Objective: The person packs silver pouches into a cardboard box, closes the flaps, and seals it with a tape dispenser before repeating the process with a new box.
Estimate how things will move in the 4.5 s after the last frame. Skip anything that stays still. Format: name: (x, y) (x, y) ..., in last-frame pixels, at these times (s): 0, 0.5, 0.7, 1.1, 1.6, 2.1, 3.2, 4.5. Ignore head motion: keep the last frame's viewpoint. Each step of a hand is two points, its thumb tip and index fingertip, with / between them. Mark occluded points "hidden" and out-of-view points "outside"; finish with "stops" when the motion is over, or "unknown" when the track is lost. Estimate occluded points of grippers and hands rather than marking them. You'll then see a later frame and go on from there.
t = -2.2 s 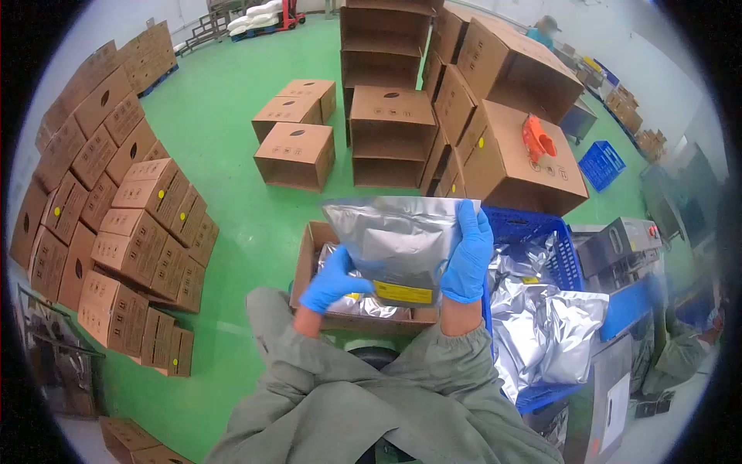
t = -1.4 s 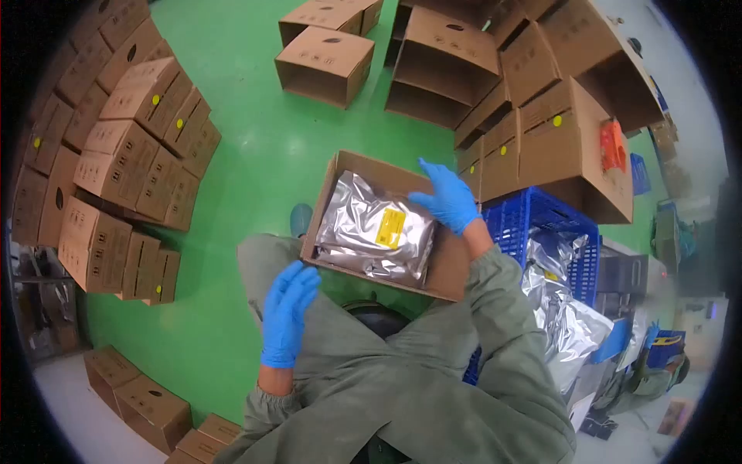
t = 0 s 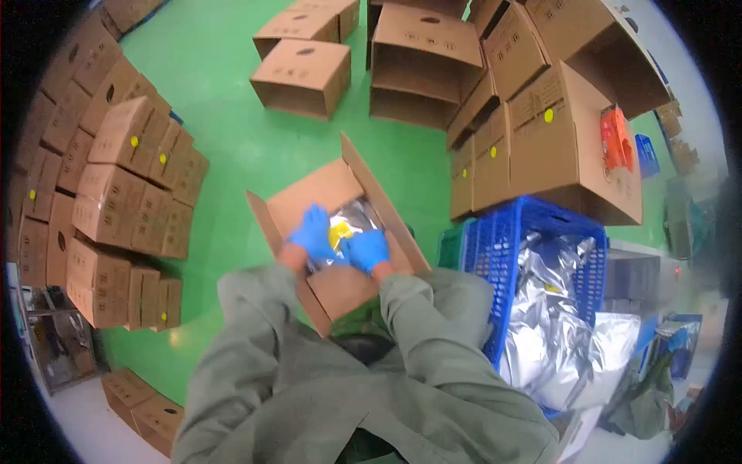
cardboard box: (339, 238) (341, 231) (340, 232) (333, 243) (340, 235) (341, 237) (332, 230) (336, 215)
orange tape dispenser: (616, 140) (616, 140) (616, 140) (616, 140) (614, 138) (351, 263) (316, 211) (382, 314)
silver pouch with yellow label: (348, 230) (341, 228) (343, 228) (322, 243) hidden hidden hidden hidden
left hand: (338, 260)/(321, 209) (339, 240)/(325, 214) (339, 272)/(327, 217) (290, 226)/(265, 197) (333, 206)/(317, 181) (332, 208)/(319, 182) (294, 150)/(289, 156) (344, 288)/(359, 248)
right hand: (343, 241)/(355, 249) (350, 228)/(352, 202) (411, 186)/(415, 161) (353, 238)/(357, 212) (615, 133)/(645, 135) (352, 275)/(371, 230) (310, 225)/(318, 187) (379, 326)/(387, 297)

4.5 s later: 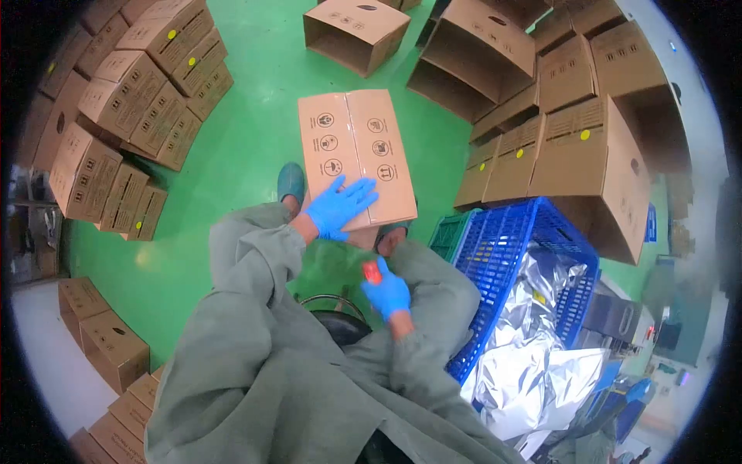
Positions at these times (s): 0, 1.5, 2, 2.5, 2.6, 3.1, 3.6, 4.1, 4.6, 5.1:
cardboard box: (356, 160) (363, 169) (157, 9) (148, 6) stops
cardboard box: (356, 35) (356, 35) (356, 35) (356, 35) (356, 30) (354, 14) (351, 125) (364, 211) (368, 205) (376, 211)
orange tape dispenser: (372, 273) (637, 180) stops
silver pouch with yellow label: hidden hidden hidden hidden hidden hidden (603, 395) (585, 380) (568, 379) (630, 296)
left hand: (345, 232)/(374, 194) (280, 113)/(288, 116) unknown
right hand: (368, 283)/(382, 256) (406, 163)/(394, 156) outside/(189, 6) (402, 119)/(398, 119) (424, 115)/(420, 113) (420, 146)/(418, 141) (563, 352)/(579, 355) (557, 407)/(554, 403) (567, 406)/(561, 400) (612, 354)/(618, 345)

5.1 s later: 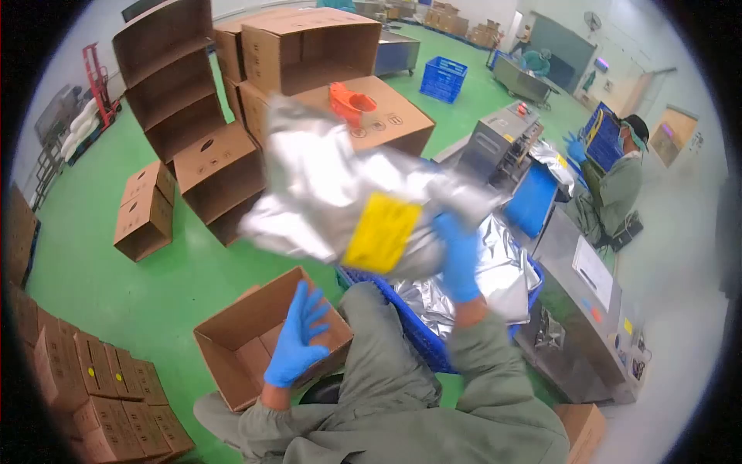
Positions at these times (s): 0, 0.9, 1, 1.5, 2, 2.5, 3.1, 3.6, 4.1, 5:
silver pouch with yellow label: (359, 203) (210, 306) (230, 329) (255, 358) (255, 358) (255, 358) (255, 358) (255, 358) (255, 358) hidden
silver pouch with yellow label: hidden hidden hidden hidden (466, 278) (232, 317) (235, 300) (289, 337) (294, 329) (294, 329)
silver pouch with yellow label: hidden hidden hidden hidden hidden hidden hidden (427, 255) (445, 240) (218, 310)
left hand: (327, 336)/(318, 298) (212, 346)/(205, 340) (231, 361)/(219, 356) (282, 397)/(278, 382) (298, 371)/(297, 355) (218, 334)/(236, 317) (236, 337)/(221, 319) (297, 362)/(282, 356) (294, 360)/(285, 353) (207, 338)/(203, 321)
right hand: (432, 219)/(435, 204) (227, 327)/(229, 306) (246, 344)/(252, 332) (416, 272)/(432, 249) (484, 287)/(495, 282) (300, 336)/(295, 281) (259, 323)/(257, 295) (315, 340)/(318, 311) (450, 248)/(463, 226) (234, 326)/(232, 311)

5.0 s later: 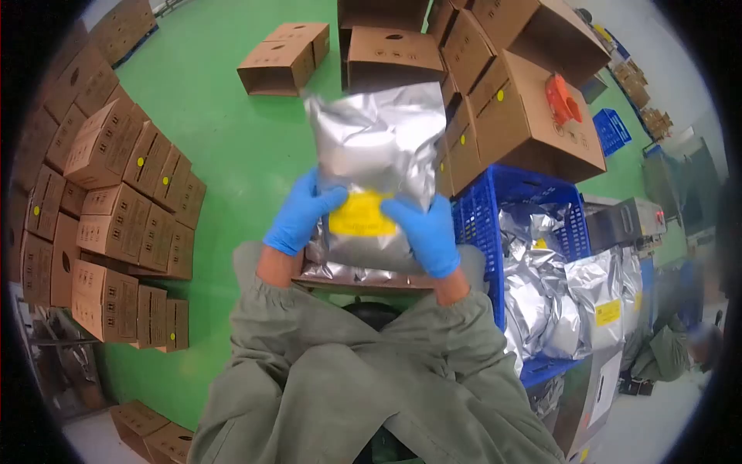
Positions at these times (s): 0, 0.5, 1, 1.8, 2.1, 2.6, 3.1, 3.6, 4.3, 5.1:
silver pouch with yellow label: (373, 180) (349, 185) (333, 234) stops
silver pouch with yellow label: (562, 325) (562, 325) (562, 325) (543, 249) (393, 179) (407, 178) (388, 244) (388, 265) stops
silver pouch with yellow label: (596, 298) (596, 298) (596, 298) (596, 298) (596, 298) (596, 298) (596, 298) (585, 298) (383, 215) (374, 196)
left hand: (339, 198)/(342, 179) (335, 195)/(327, 179) (332, 260)/(340, 244) (457, 298)/(471, 275) (386, 208)/(376, 193) (385, 208)/(377, 194) (399, 260)/(402, 227) (408, 243)/(404, 218) (369, 237)/(371, 225) (344, 183)/(345, 175)
right hand: (390, 206)/(392, 191) (364, 204)/(379, 185) (388, 256)/(385, 242) (553, 286)/(567, 279) (447, 236)/(461, 217) (414, 209)/(431, 183) (497, 271)/(521, 255) (605, 311)/(612, 309) (406, 227)/(401, 218) (395, 189)/(399, 170)

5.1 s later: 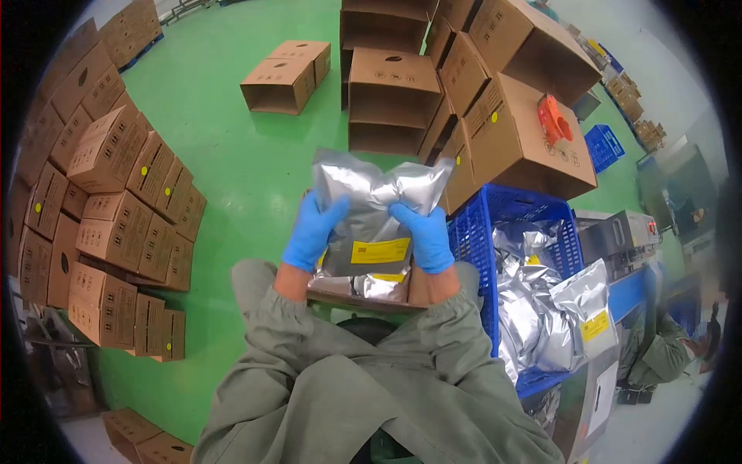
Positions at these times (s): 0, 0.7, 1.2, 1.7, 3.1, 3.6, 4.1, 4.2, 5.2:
cardboard box: (369, 264) (369, 264) (369, 264) (353, 237) (334, 230) (339, 231) (339, 233) (339, 233) (336, 221)
orange tape dispenser: (553, 121) (553, 121) (553, 121) (553, 121) (553, 121) (553, 121) (417, 148) (358, 243) (326, 206)
silver pouch with yellow label: (374, 215) (381, 208) (350, 256) (339, 231) (324, 235) hidden hidden hidden hidden
left hand: (347, 202)/(348, 194) (365, 229)/(359, 216) (294, 263)/(273, 252) (283, 227)/(278, 230) (301, 219)/(290, 193) (332, 214)/(325, 191) (333, 215)/(328, 193) (333, 217)/(331, 194) (295, 143)/(294, 149)
right hand: (395, 208)/(398, 190) (397, 219)/(407, 198) (350, 251)/(350, 212) (325, 267)/(315, 234) (349, 234)/(351, 216) (534, 120)/(551, 105) (414, 171)/(442, 130) (356, 246)/(375, 211) (322, 214)/(329, 185)

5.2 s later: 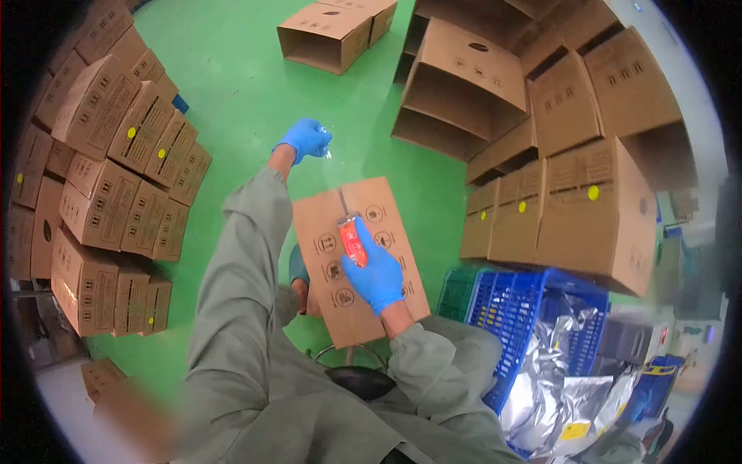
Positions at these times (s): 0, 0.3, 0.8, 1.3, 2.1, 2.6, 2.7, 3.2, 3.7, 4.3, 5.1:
cardboard box: (361, 261) (361, 261) (361, 264) (362, 255) (364, 251) (370, 240) (375, 242) (211, 236) (53, 188) (80, 171) (80, 171)
orange tape dispenser: (352, 241) (346, 238) (355, 244) (393, 361) (650, 294) (640, 216) stops
left hand: (327, 131)/(325, 139) (336, 200)/(330, 199) (361, 201)/(341, 181) (362, 331)/(384, 298) (382, 357)/(376, 350) (290, 187)/(305, 189) (295, 188)/(315, 190) (99, 281)/(89, 267) (56, 236)/(56, 245) (217, 307)/(196, 286) (427, 113)/(428, 119)
right hand: (346, 260)/(363, 219) (337, 249)/(357, 215) (348, 260)/(365, 226) (389, 379)/(401, 350) (634, 319)/(669, 302) (504, 279)/(494, 264) (452, 303)/(434, 292) (303, 218)/(279, 212) (114, 299)/(108, 302) (349, 304)/(349, 294) (416, 247)/(413, 235)

